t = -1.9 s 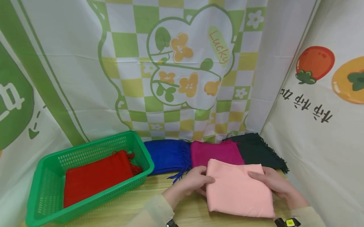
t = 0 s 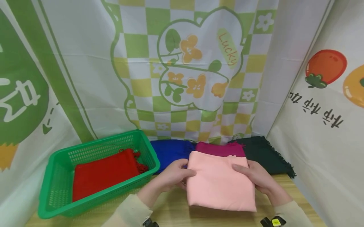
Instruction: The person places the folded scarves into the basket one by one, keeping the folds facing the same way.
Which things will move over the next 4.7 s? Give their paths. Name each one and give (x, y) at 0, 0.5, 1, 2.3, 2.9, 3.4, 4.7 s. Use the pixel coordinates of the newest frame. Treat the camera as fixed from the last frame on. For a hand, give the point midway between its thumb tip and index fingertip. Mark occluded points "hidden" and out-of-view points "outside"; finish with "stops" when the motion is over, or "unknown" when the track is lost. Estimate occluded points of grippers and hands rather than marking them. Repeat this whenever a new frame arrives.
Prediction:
folded light pink scarf: (221, 181) (216, 175) (211, 171) (185, 158) (175, 156) (165, 155) (142, 156)
left hand: (191, 169) (186, 165) (181, 160) (158, 149) (147, 148) (138, 147) (115, 150)
right hand: (227, 163) (222, 159) (218, 154) (192, 142) (182, 140) (173, 139) (151, 138)

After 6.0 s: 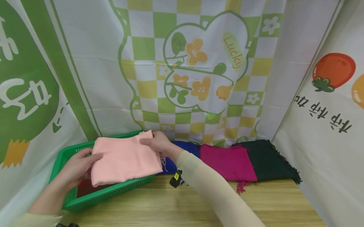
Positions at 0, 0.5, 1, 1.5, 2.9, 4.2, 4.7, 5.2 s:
folded light pink scarf: (126, 159) (120, 161) (113, 165) (112, 165) (110, 167) (108, 170) stops
left hand: (100, 152) (92, 155) (88, 157) (87, 158) (85, 160) unknown
right hand: (138, 139) (132, 140) (128, 144) (126, 147) (126, 147) (125, 154) (128, 154) (129, 155)

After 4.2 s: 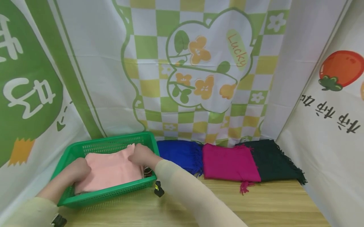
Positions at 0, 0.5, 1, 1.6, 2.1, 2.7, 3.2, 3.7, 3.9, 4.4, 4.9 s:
right hand: (128, 153) (131, 153) (132, 154) (137, 153) (145, 152) (168, 152) (187, 151) (202, 152) (207, 151) (223, 152) (234, 153)

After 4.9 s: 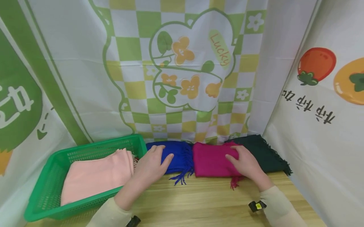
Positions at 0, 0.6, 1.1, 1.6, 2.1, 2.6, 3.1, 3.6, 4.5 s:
left hand: (165, 149) (175, 151) (187, 155) (198, 156) (213, 163) (230, 175) (239, 181) (242, 182) (242, 180)
right hand: (223, 150) (235, 151) (241, 152) (247, 152) (254, 154) (260, 156) (261, 157) (262, 159) (263, 161)

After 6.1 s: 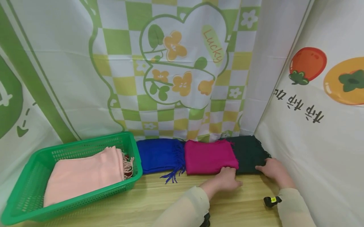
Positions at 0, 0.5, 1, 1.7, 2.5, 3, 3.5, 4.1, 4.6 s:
folded dark green scarf: (249, 154) hidden hidden (252, 162) (253, 164) (254, 165) (254, 166) (253, 167) (258, 166)

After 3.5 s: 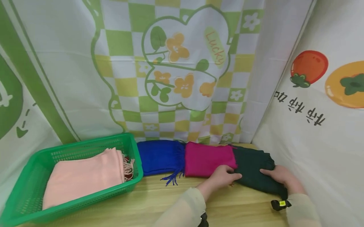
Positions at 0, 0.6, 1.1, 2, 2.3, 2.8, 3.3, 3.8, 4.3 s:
folded dark green scarf: (255, 168) (254, 169) (259, 169) (261, 174) (264, 175) (267, 170) (263, 164) (257, 166) (255, 167)
left hand: (232, 171) (234, 172) (239, 174) (239, 176) (246, 178) (248, 169) (235, 158) (228, 164) (229, 168)
right hand: (260, 168) (261, 169) (266, 163) (268, 170) (270, 168) (274, 160) (271, 152) (267, 149) (265, 149)

